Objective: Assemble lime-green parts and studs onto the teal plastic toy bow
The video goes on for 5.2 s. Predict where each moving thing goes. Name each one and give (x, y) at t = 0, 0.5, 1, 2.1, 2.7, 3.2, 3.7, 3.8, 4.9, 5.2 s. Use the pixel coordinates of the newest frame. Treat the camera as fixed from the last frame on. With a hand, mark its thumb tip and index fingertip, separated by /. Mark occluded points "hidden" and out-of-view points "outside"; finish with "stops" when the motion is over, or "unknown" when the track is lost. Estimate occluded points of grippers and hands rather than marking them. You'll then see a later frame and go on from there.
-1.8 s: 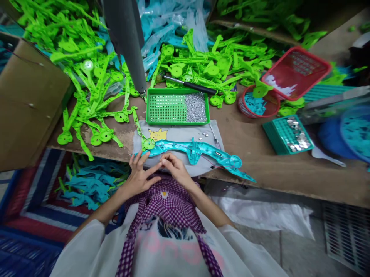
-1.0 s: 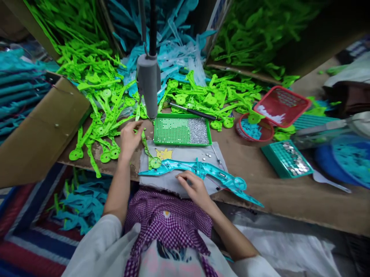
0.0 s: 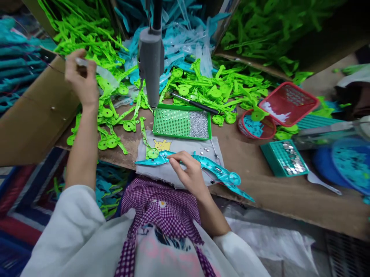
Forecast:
translucent plastic blade cover: (103, 73) (137, 169) (146, 157) (142, 142) (143, 143) (144, 144) (143, 145) (143, 145) (146, 138) (146, 138)
left hand: (83, 61)/(85, 62) (123, 153)/(120, 136) (149, 165)/(148, 158) (144, 142)/(139, 127) (143, 137)/(144, 131) (143, 132)/(145, 131) (143, 130)/(145, 128) (143, 130)/(144, 128) (195, 168)/(197, 163) (208, 166)/(216, 154)
right hand: (173, 162)/(169, 164) (141, 177)/(138, 179) (152, 162)/(153, 166) (158, 147)/(147, 141) (159, 147)/(146, 141) (158, 147)/(145, 141) (157, 146)/(144, 141) (157, 146)/(144, 141) (213, 179)/(212, 177) (213, 161)/(211, 158)

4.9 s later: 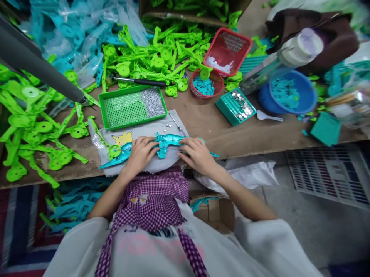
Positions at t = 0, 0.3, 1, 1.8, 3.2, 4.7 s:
teal plastic toy bow: (162, 143) (163, 147) (162, 146) (164, 145) (162, 145) (150, 142)
left hand: (159, 149)/(160, 144) (169, 143)/(172, 129) (166, 134)/(168, 133) (163, 133)/(163, 136) (164, 149)/(160, 135) (174, 135)/(177, 136)
right hand: (176, 153)/(177, 151) (169, 136)/(169, 134) (170, 134)/(171, 137) (171, 137)/(169, 139) (168, 136)/(164, 138) (188, 143)/(187, 145)

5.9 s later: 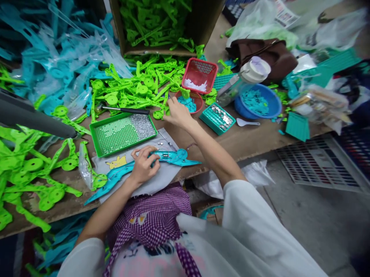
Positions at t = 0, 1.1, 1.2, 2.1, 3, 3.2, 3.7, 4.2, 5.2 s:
lime-green arm with disc and wire: hidden (222, 141) (225, 137) (193, 141) (188, 139) (195, 140) (194, 140) (193, 142) (194, 144)
teal plastic toy bow: (142, 159) (145, 163) (144, 162) (143, 161) (143, 161) (143, 161) (143, 161) (143, 161) (149, 164)
left hand: (158, 159)/(160, 160) (181, 160)/(177, 163) (182, 152)/(180, 156) (160, 179)/(165, 179) (165, 177)/(168, 176) (165, 176)/(167, 175) (166, 176)/(168, 175) (165, 177)/(167, 176) (176, 164)/(176, 166)
right hand: (164, 115)/(166, 107) (213, 149)/(213, 153) (216, 149)/(214, 152) (186, 145)/(188, 152) (183, 145)/(188, 149) (187, 145)/(190, 150) (187, 145)/(189, 152) (190, 148)/(193, 150) (213, 170)/(205, 165)

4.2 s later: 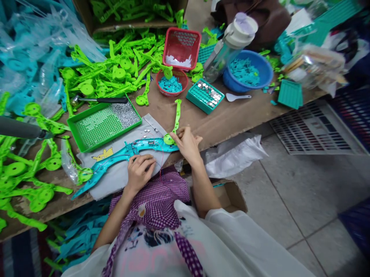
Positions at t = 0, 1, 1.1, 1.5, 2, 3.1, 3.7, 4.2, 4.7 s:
teal plastic toy bow: (129, 150) (129, 151) (127, 148) (138, 149) stops
left hand: (153, 163)/(155, 161) (161, 148)/(162, 151) (158, 145)/(158, 148) (147, 147)/(146, 152) (140, 160)/(142, 161) (178, 137)/(173, 130) (174, 132)/(175, 133) (175, 132)/(175, 133) (179, 126)/(176, 114)
right hand: (175, 131)/(180, 133) (194, 148)/(188, 145) (199, 139)/(189, 136) (191, 127)/(189, 127) (200, 122)/(200, 124) (181, 132)/(179, 132) (178, 132)/(177, 130) (179, 131)/(179, 133) (179, 112)/(179, 113)

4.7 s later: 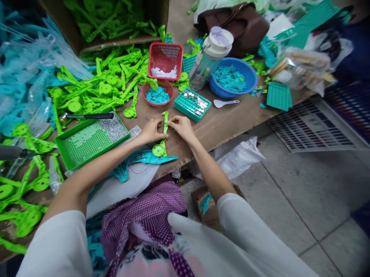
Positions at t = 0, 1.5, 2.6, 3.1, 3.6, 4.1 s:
left hand: (168, 137)/(165, 124) (167, 139)/(168, 124) (162, 137)/(168, 134) (159, 135)/(159, 134) (156, 131)/(157, 136) (155, 138)/(157, 138)

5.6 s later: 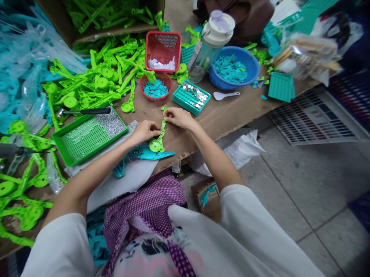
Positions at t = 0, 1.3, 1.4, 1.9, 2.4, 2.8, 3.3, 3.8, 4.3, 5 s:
left hand: (160, 133)/(160, 133) (162, 134)/(160, 133) (162, 134)/(160, 134) (162, 134)/(161, 133) (162, 134)/(160, 133) (162, 133)/(160, 132) (157, 137)/(160, 136) (157, 137)/(160, 136) (158, 137)/(158, 134) (153, 140)/(160, 137)
right hand: (165, 119)/(164, 118) (165, 119)/(164, 119) (165, 118)/(164, 118) (164, 125)/(165, 124) (164, 124)/(164, 126) (164, 131)/(162, 129) (162, 126)/(163, 129) (162, 128)/(162, 129) (162, 129)/(160, 129) (163, 131)/(161, 128)

